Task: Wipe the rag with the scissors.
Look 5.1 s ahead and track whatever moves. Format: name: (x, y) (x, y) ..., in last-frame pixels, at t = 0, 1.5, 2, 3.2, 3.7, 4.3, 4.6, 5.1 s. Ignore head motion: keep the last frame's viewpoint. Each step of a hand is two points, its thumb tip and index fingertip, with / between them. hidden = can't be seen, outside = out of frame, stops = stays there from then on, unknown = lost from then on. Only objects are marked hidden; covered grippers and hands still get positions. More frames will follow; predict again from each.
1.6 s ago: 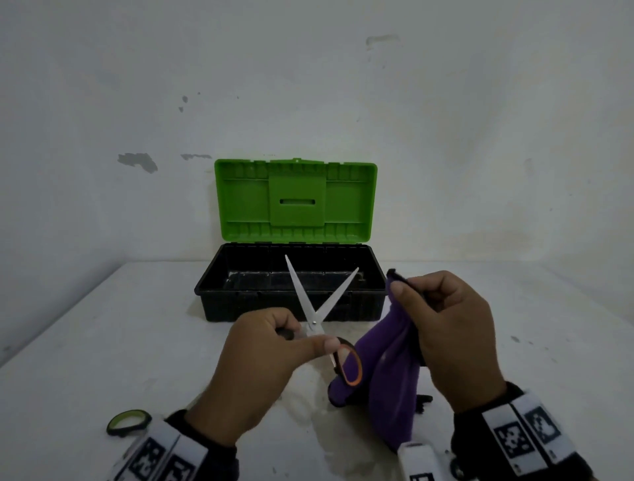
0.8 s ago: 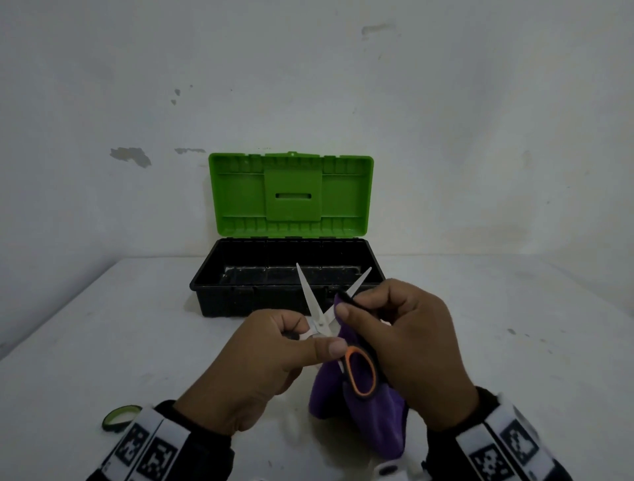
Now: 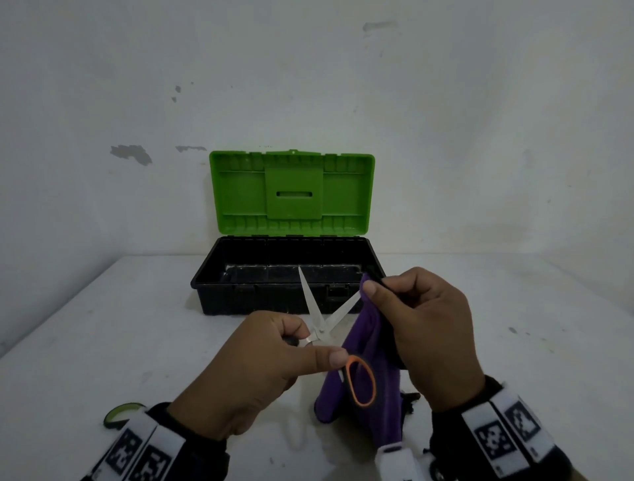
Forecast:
orange and black handled scissors: (322, 332) (335, 303) (328, 300) (307, 310) (309, 309) (311, 314) stops
purple and gray rag: (371, 369) (360, 397) (343, 401) (386, 376) (360, 378) (353, 386) (359, 386) (366, 381)
left hand: (347, 359)/(303, 356) (322, 314)/(291, 298) (318, 323)/(299, 294) (282, 280)/(297, 290) (296, 268)/(301, 295) (292, 271)/(303, 296) (293, 276)/(301, 303) (295, 274)/(300, 304)
right hand: (368, 286)/(380, 297) (346, 347)/(348, 352) (325, 350)/(327, 348) (401, 300)/(411, 306) (329, 309)/(334, 305) (324, 305)/(329, 305) (331, 301)/(339, 305) (342, 293)/(349, 300)

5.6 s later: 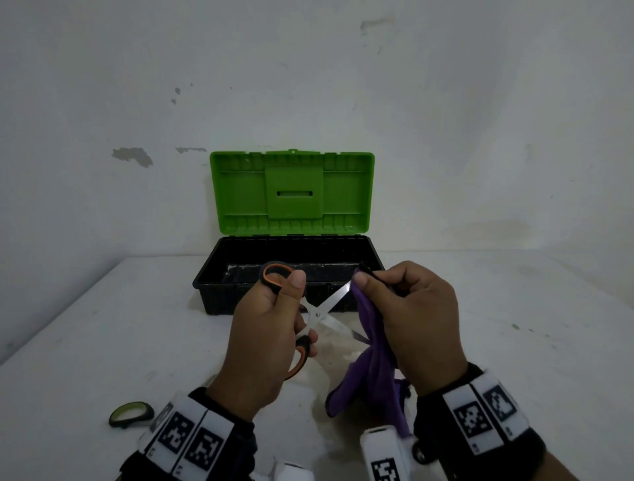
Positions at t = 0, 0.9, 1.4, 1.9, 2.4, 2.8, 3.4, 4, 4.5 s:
orange and black handled scissors: (317, 314) (317, 312) (315, 295) (323, 296) (322, 302) (316, 307) (316, 309) (296, 324) (321, 323)
purple and gray rag: (372, 365) (390, 350) (354, 388) (358, 371) (358, 365) (357, 363) (362, 357) (391, 354) (361, 387)
left hand: (299, 273)/(301, 305) (316, 283)/(312, 308) (321, 293)/(314, 307) (334, 300)/(317, 310) (331, 308)/(311, 317) (320, 314)/(304, 323) (322, 316)/(303, 326) (281, 279)/(284, 309) (303, 278)/(309, 305)
right hand: (359, 276)/(369, 285) (375, 266)/(386, 273) (321, 300)/(330, 306) (341, 282)/(348, 292) (342, 278)/(353, 291) (340, 276)/(351, 288) (352, 265)/(364, 280) (400, 259)/(409, 269) (344, 315)/(356, 316)

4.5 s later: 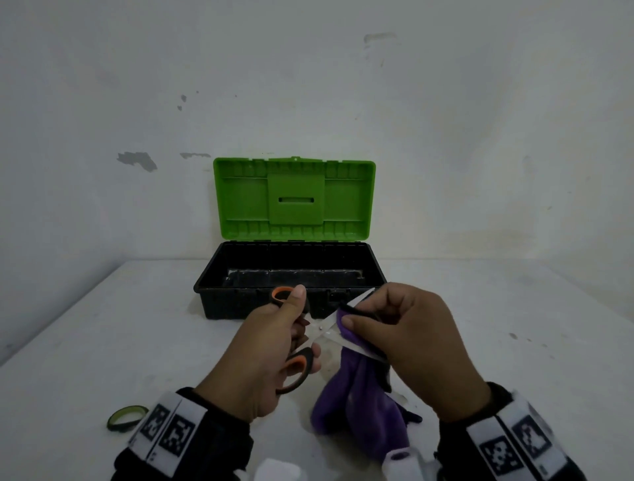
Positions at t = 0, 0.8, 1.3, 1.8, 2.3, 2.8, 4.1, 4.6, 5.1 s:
orange and black handled scissors: (321, 329) (316, 330) (317, 332) (313, 334) (310, 342) (322, 380) (321, 341) (320, 364) (300, 329)
purple and gray rag: (361, 394) (363, 388) (362, 390) (373, 384) (371, 391) (376, 360) (356, 410) (372, 408) (391, 362)
left hand: (304, 284)/(310, 312) (304, 282)/(307, 314) (306, 285)/(307, 318) (302, 290)/(301, 322) (300, 297)/(299, 330) (327, 323)/(324, 353) (337, 322)/(333, 338) (325, 320)/(321, 333) (280, 285)/(286, 315)
right hand: (344, 322)/(356, 323) (349, 307)/(366, 316) (351, 309)/(366, 320) (371, 295)/(383, 309) (375, 307)/(385, 315) (386, 277)/(396, 284) (328, 369)/(333, 372) (354, 365)/(373, 377) (417, 309)/(401, 323)

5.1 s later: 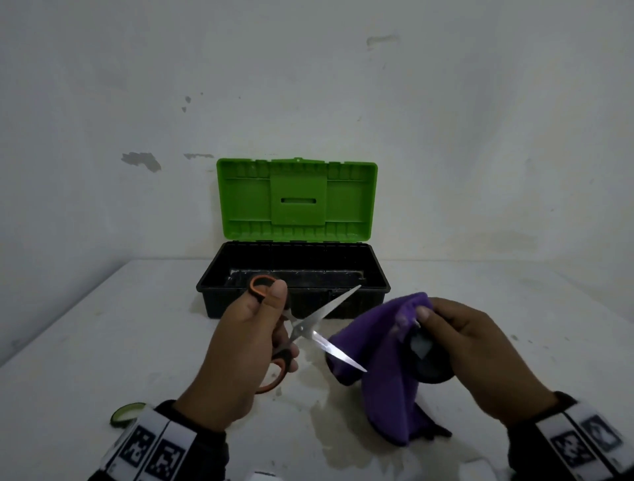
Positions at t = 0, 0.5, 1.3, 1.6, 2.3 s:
orange and black handled scissors: (302, 328) (313, 333) (325, 337) (326, 336) (288, 316)
purple and gray rag: (391, 362) (340, 382) (348, 388) (356, 395) (389, 377)
left hand: (282, 284)/(288, 314) (291, 288)/(300, 326) (304, 298)/(310, 330) (301, 297)/(310, 332) (256, 283)/(273, 308)
right hand: (418, 310)/(402, 323) (355, 337)/(332, 341) (329, 342)/(345, 347) (342, 344)/(357, 349) (394, 336)/(413, 339)

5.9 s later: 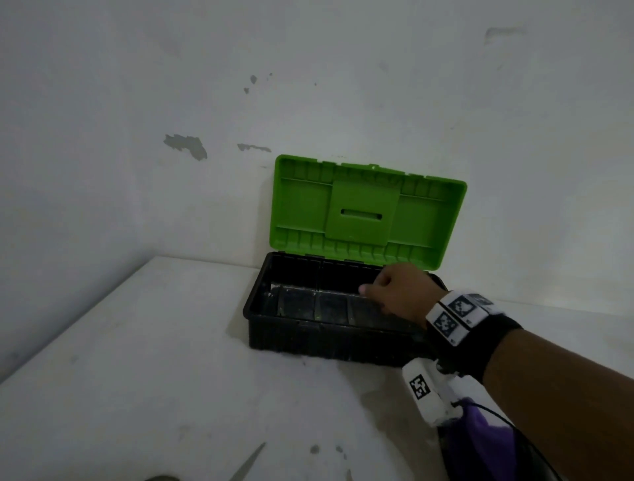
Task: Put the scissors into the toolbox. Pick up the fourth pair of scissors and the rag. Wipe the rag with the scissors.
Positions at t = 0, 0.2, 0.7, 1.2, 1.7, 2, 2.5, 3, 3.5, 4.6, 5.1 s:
purple and gray rag: (485, 443) (485, 443) (485, 443) (485, 443) (485, 443) (485, 443) (485, 443) (496, 468) outside outside outside
green and black handled scissors: (246, 466) (246, 466) hidden hidden hidden outside outside outside (483, 463) stops

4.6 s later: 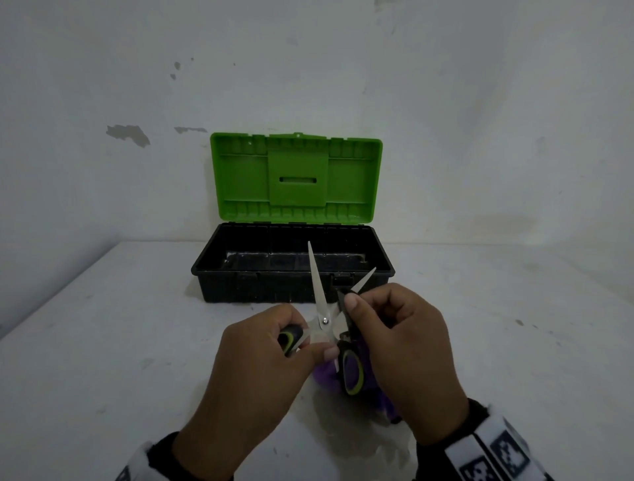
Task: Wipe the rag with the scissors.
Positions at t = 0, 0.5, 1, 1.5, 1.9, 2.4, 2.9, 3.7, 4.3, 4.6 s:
purple and gray rag: (367, 385) (371, 384) (380, 373) (387, 370) (395, 364) (373, 377) (379, 374) (384, 385) (387, 388) (418, 367)
green and black handled scissors: (325, 321) (328, 321) (327, 324) (331, 326) (332, 325) (336, 318) (334, 320) (336, 324) (339, 325) (330, 313)
left hand: (342, 347)/(307, 348) (344, 348)/(311, 342) (342, 356)/(309, 346) (347, 359)/(312, 348) (345, 353)/(313, 348) (349, 340)/(320, 342) (340, 350)/(312, 346) (346, 352)/(316, 347) (350, 356)/(318, 350) (349, 345)/(306, 347)
right hand: (349, 298)/(351, 313) (350, 302)/(357, 318) (369, 288)/(374, 308) (382, 282)/(386, 303) (397, 269)/(401, 292) (361, 292)/(367, 311) (372, 281)/(379, 302) (381, 279)/(387, 301) (386, 280)/(392, 304) (432, 262)/(434, 283)

